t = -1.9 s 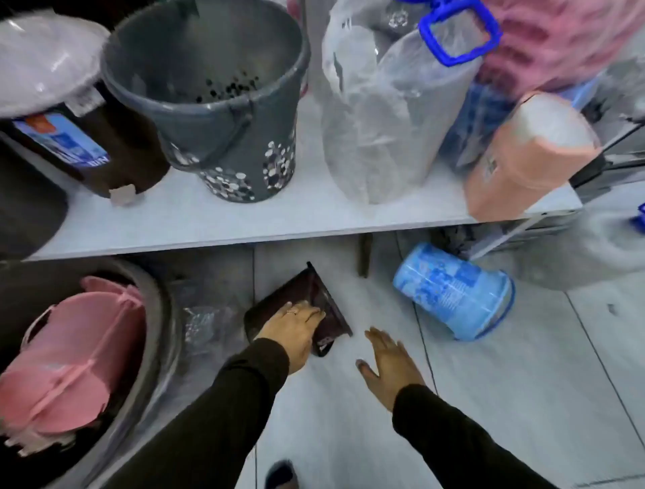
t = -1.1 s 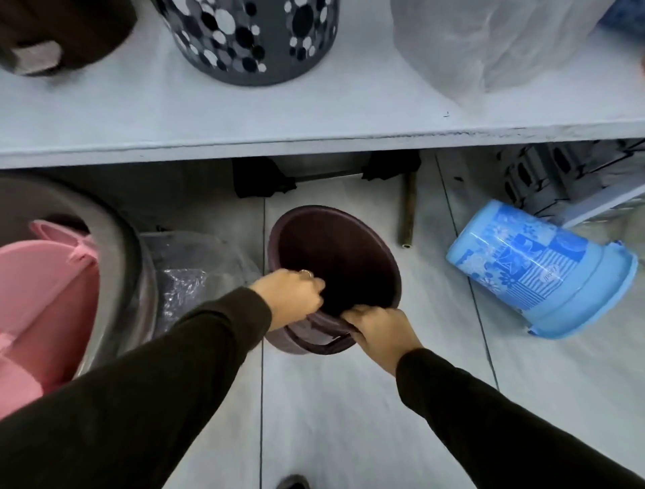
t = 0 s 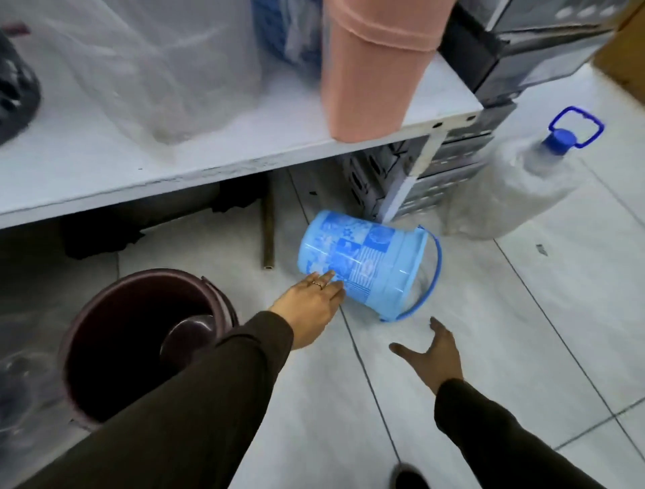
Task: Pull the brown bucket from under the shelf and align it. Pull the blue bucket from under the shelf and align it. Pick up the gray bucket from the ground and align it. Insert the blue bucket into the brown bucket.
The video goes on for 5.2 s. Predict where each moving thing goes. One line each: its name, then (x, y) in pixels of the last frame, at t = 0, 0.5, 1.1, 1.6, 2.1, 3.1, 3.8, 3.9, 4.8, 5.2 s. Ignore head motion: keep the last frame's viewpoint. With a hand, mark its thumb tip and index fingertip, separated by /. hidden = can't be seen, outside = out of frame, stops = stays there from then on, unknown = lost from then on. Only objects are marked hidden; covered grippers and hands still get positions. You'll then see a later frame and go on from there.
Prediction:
blue patterned bucket: (365, 264) (360, 255) (371, 281) (373, 274) (373, 274) (373, 274) (373, 274) (373, 274) (174, 387) (77, 392)
small gray bucket: hidden hidden hidden hidden outside outside (340, 472) stops
left hand: (332, 301)/(353, 282) (406, 268)/(404, 272) (335, 334)/(353, 329) (336, 378)/(351, 328) outside outside (329, 385)/(310, 368) (351, 338)/(330, 327) outside outside
right hand: (392, 346)/(429, 323) (390, 310)/(392, 308) (407, 353)/(405, 340) (419, 375)/(414, 325) outside outside/(381, 470) (422, 311)/(421, 311) (418, 312)/(419, 301) (298, 345)/(244, 287) (164, 341)/(146, 305)

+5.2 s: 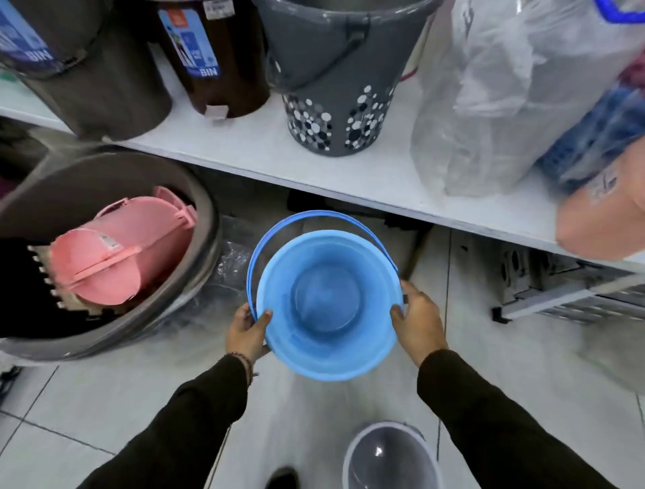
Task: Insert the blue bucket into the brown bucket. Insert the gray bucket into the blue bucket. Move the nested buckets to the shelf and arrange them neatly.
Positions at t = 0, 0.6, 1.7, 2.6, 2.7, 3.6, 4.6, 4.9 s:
brown bucket: (325, 300) (325, 300) (325, 300) (325, 300) (325, 300) (324, 413) outside outside
blue patterned bucket: (329, 303) (317, 334) (327, 395) (327, 395) (327, 395) (314, 338) hidden hidden
small gray bucket: (391, 461) (391, 461) (400, 442) (322, 324) (324, 329) (321, 338) (308, 145) outside
left hand: (270, 313)/(265, 304) (285, 339)/(269, 330) outside (302, 379)/(285, 360) (303, 371)/(288, 359) (277, 365)/(266, 348) unknown
right hand: (394, 308)/(391, 282) (358, 353)/(370, 330) outside (360, 362)/(388, 339) (355, 360)/(383, 336) (346, 374)/(360, 362) unknown

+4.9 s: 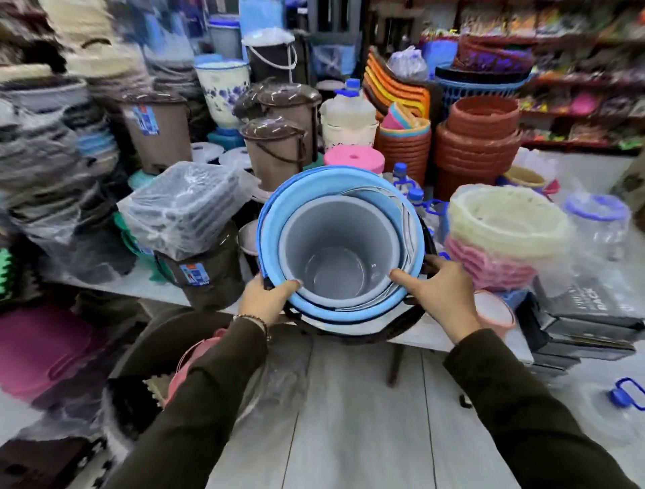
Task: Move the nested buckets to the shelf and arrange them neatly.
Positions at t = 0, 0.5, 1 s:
brown bucket: (348, 330) (346, 234) (339, 259)
blue patterned bucket: (341, 245) (346, 174) (335, 211)
small gray bucket: (339, 252) (344, 187) (334, 225)
left hand: (303, 282)/(291, 276) (315, 206)/(307, 206) (312, 243)/(307, 246)
right hand: (389, 274)/(405, 261) (377, 193)/(388, 202) (360, 226)/(371, 233)

